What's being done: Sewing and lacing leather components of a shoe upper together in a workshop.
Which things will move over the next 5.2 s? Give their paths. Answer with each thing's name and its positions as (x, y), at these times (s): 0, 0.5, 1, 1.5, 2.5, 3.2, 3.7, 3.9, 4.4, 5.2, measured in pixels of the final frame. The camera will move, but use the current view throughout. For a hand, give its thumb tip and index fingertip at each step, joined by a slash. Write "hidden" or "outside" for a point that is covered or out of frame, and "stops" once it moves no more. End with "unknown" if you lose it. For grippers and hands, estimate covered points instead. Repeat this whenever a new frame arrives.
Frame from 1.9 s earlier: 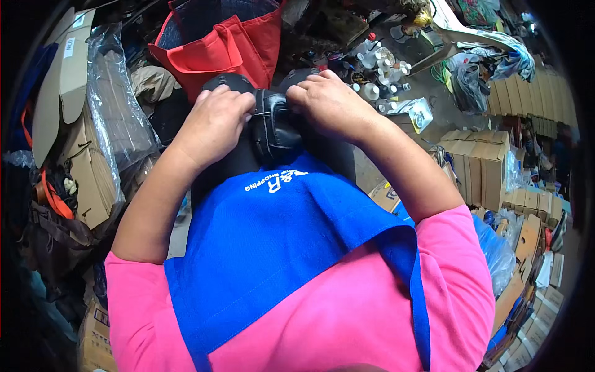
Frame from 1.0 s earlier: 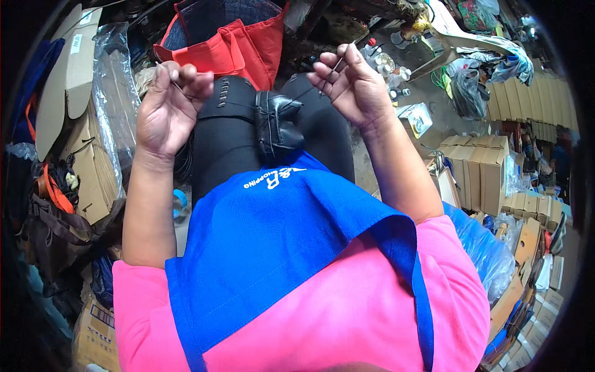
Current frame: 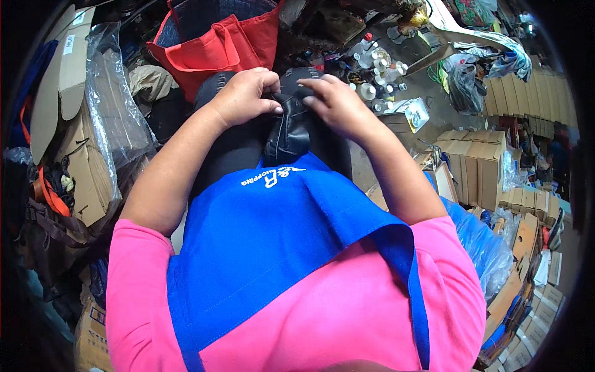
threaded sewing needle: (309, 94) (296, 114) (291, 116) (285, 116) (281, 116) (267, 120) (266, 113) (262, 114) (167, 127) hidden
threaded sewing needle: hidden hidden hidden hidden (269, 118) (284, 116) (288, 110) (287, 110) (338, 103) (320, 95)
left hand: (275, 111)/(274, 93) (275, 112)/(277, 95) (274, 112)/(278, 93) (269, 108)/(273, 88) (247, 121)/(258, 116) (256, 125)/(259, 114) (255, 117)/(250, 110) (248, 116)/(248, 112) (161, 129)/(164, 127) (234, 99)/(244, 82)
right hand: (310, 100)/(301, 86) (307, 120)/(304, 112) (300, 120)/(297, 112) (291, 121)/(288, 111) (300, 119)/(288, 115) (290, 124)/(286, 111) (294, 111)/(300, 109) (298, 113)/(297, 109) (348, 105)/(346, 102) (330, 101)/(326, 95)

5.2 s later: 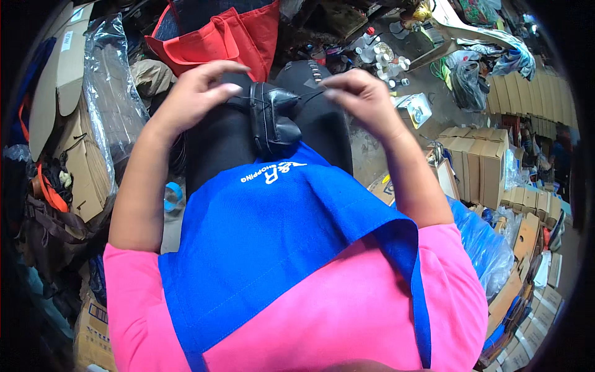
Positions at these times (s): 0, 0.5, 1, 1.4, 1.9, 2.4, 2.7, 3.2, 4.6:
threaded sewing needle: hidden hidden hidden hidden hidden hidden (232, 101) (264, 106) (263, 106)
threaded sewing needle: (321, 87) (288, 98) (288, 97) (287, 98) (287, 101) (281, 106) stops
left hand: (232, 91)/(242, 74) (260, 98)/(270, 84) (264, 99)/(274, 84) (261, 101)/(271, 85) (269, 104)/(272, 91) (204, 81)/(216, 51) (216, 108)/(226, 97) (245, 110)/(254, 101) (242, 115)/(253, 104)
right hand: (331, 94)/(326, 87) (300, 104)/(295, 96) (302, 101)/(296, 94) (296, 99)/(290, 95) (298, 101)/(293, 96) (292, 114)/(288, 106) (299, 108)/(288, 101) (294, 103)/(283, 103) (295, 108)/(286, 101)

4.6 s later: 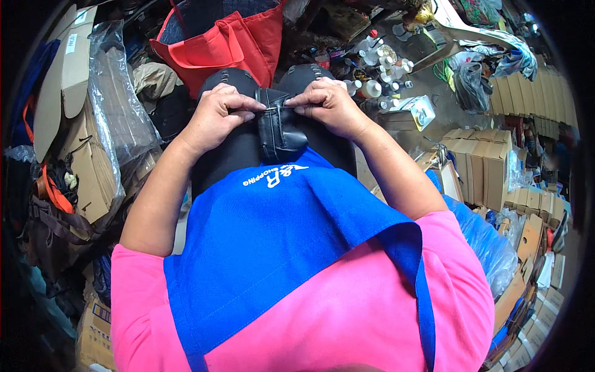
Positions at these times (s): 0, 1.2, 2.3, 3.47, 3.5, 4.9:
threaded sewing needle: (268, 110) (264, 108) (272, 106) (288, 101) (289, 101) (339, 41)
threaded sewing needle: (284, 107) (285, 106) (286, 103) (268, 103) (268, 103) (205, 76)
left hand: (247, 119)/(258, 107) (246, 116)/(252, 106) (253, 112)/(262, 103) (261, 110)/(261, 101) (262, 109)/(262, 101) (198, 63)/(206, 74)
right hand: (300, 111)/(291, 105) (297, 112)/(292, 101) (300, 108)/(291, 100) (290, 110)/(292, 101) (290, 109)/(293, 101) (343, 42)/(333, 50)

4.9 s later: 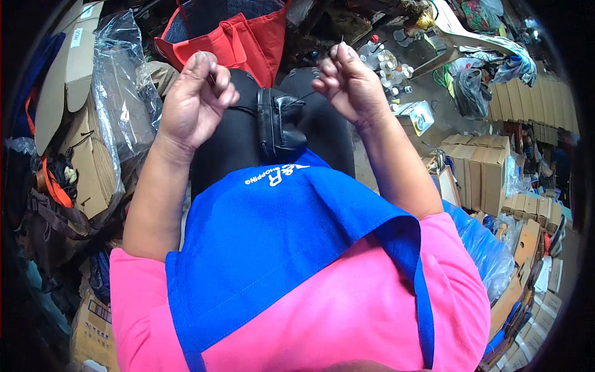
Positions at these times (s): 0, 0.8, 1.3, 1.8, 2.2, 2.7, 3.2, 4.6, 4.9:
black leather shoe upper: (281, 125) (281, 125) (281, 125) (289, 132) (288, 134) (287, 134) (283, 133) (257, 117) (256, 120)
threaded sewing needle: (341, 45) hidden hidden hidden (301, 113) (299, 114) (292, 117) hidden hidden
left hand: (203, 61)/(211, 73) (217, 116)/(199, 115) (263, 97)/(279, 78) (279, 115)/(285, 98) (277, 118)/(284, 101) (277, 120)/(284, 101) (274, 119)/(281, 101) (262, 149)/(261, 142) (263, 151)/(263, 148)
right hand: (345, 46)/(335, 54) (339, 116)/(352, 118) (305, 100)/(293, 83) (333, 105)/(320, 90) (316, 120)/(313, 114) (313, 121)/(311, 116) (302, 118)/(300, 114) (267, 124)/(256, 103) (265, 123)/(255, 103)

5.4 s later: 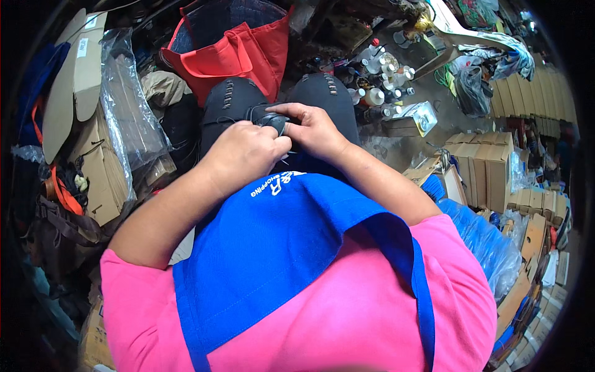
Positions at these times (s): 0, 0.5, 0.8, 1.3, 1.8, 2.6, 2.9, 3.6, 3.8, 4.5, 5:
black leather shoe upper: (271, 123) (269, 125) (268, 120) (277, 116) (276, 117) (272, 120) (268, 117) (265, 119) (267, 121) (265, 119) (268, 111)
small metal knife: hidden hidden hidden outside outside (329, 142) (292, 127) (289, 129) (292, 133) (290, 131) (325, 67)
left hand: (279, 157)/(272, 153) (286, 160)/(279, 153) (285, 159)/(280, 153) (292, 156)/(288, 143) (289, 152)/(287, 143) (285, 152)/(281, 146) (280, 151)/(283, 139) (284, 157)/(278, 152) (287, 162)/(282, 157) (279, 159)/(278, 150) (290, 148)/(286, 144)
right hand: (279, 127)/(267, 113) (272, 133)/(261, 119) (302, 121)/(283, 102) outside outside (333, 145)/(339, 140) (290, 130)/(294, 124) (284, 128)/(290, 127) (287, 136)/(292, 135) (284, 133)/(284, 134) (285, 134)/(291, 128)

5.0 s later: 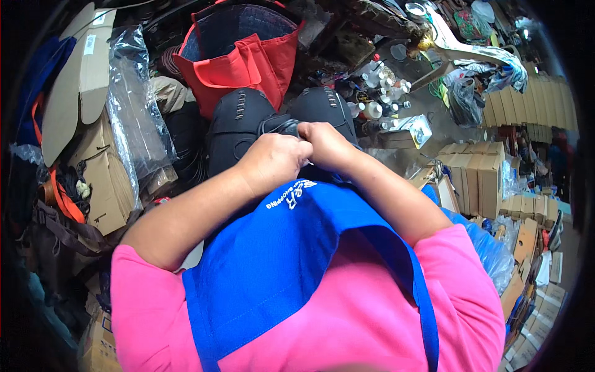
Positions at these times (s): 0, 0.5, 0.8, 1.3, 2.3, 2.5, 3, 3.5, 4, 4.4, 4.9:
black leather shoe upper: (280, 126) (290, 143) (290, 143) (290, 143) (312, 144) (312, 144) (312, 144) (312, 145) (311, 145) (309, 147) (303, 145)
threaded sewing needle: hidden hidden hidden hidden (328, 127) (324, 121) (325, 122) (322, 121) (320, 122) (314, 123) (304, 125)
small metal knife: (337, 85) (378, 25) hidden hidden hidden hidden hidden hidden hidden hidden hidden
left hand: (302, 163)/(298, 158) (268, 160)/(269, 138) (245, 161)/(244, 150) (263, 132)/(278, 103) (301, 122)/(309, 107) (301, 123)/(309, 109) (301, 123)/(309, 109) (303, 125)/(309, 112) (302, 125)/(308, 110) (301, 127)/(306, 112) (269, 130)/(277, 121)
right hand: (295, 148)/(299, 142) (387, 39)/(379, 32) outside (331, 96)/(320, 77) (346, 135)/(337, 127) (342, 126)/(335, 119) (341, 125)/(333, 120) (341, 123)/(331, 114) (327, 123)/(324, 120) (321, 125)/(322, 122) (328, 131)/(311, 125)

